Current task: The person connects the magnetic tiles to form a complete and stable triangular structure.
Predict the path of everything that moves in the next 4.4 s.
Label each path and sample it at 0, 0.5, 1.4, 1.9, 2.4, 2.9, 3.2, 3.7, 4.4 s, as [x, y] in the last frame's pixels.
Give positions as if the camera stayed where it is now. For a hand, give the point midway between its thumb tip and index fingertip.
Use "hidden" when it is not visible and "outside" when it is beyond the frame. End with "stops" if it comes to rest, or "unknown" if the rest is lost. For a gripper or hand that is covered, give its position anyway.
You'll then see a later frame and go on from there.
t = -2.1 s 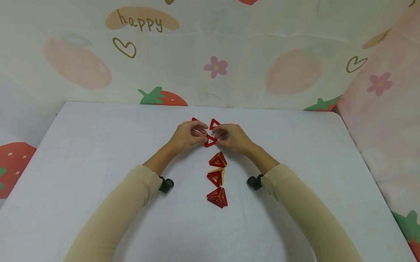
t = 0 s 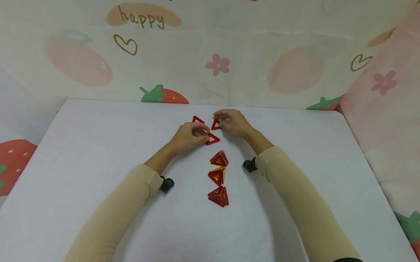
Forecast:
red triangular magnetic tile: [216, 124] [216, 126] [217, 131] stops
right hand: [214, 121] [214, 123] [215, 127] [215, 129] [218, 129] [219, 131] stops

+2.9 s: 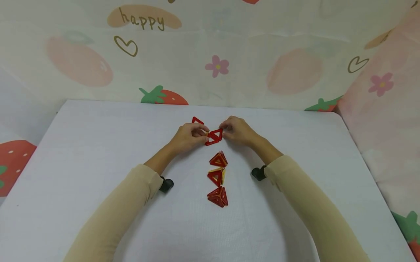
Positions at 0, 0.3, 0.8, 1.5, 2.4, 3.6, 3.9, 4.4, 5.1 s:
right hand: [218, 132] [218, 132] [218, 132] [217, 133] [213, 137] [210, 134] [211, 136] [212, 137] [212, 139]

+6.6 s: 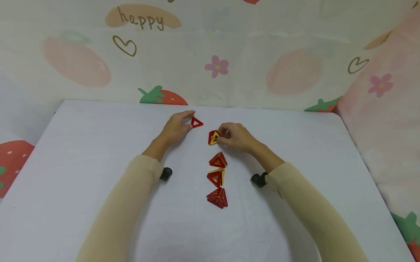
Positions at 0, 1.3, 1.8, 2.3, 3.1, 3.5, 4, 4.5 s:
red triangular magnetic tile: [196, 123] [201, 132] [204, 136] [204, 137] [206, 136] [211, 137] stops
left hand: [192, 119] [200, 129] [202, 132] [202, 133] [205, 131] [210, 132] [210, 133] [209, 136]

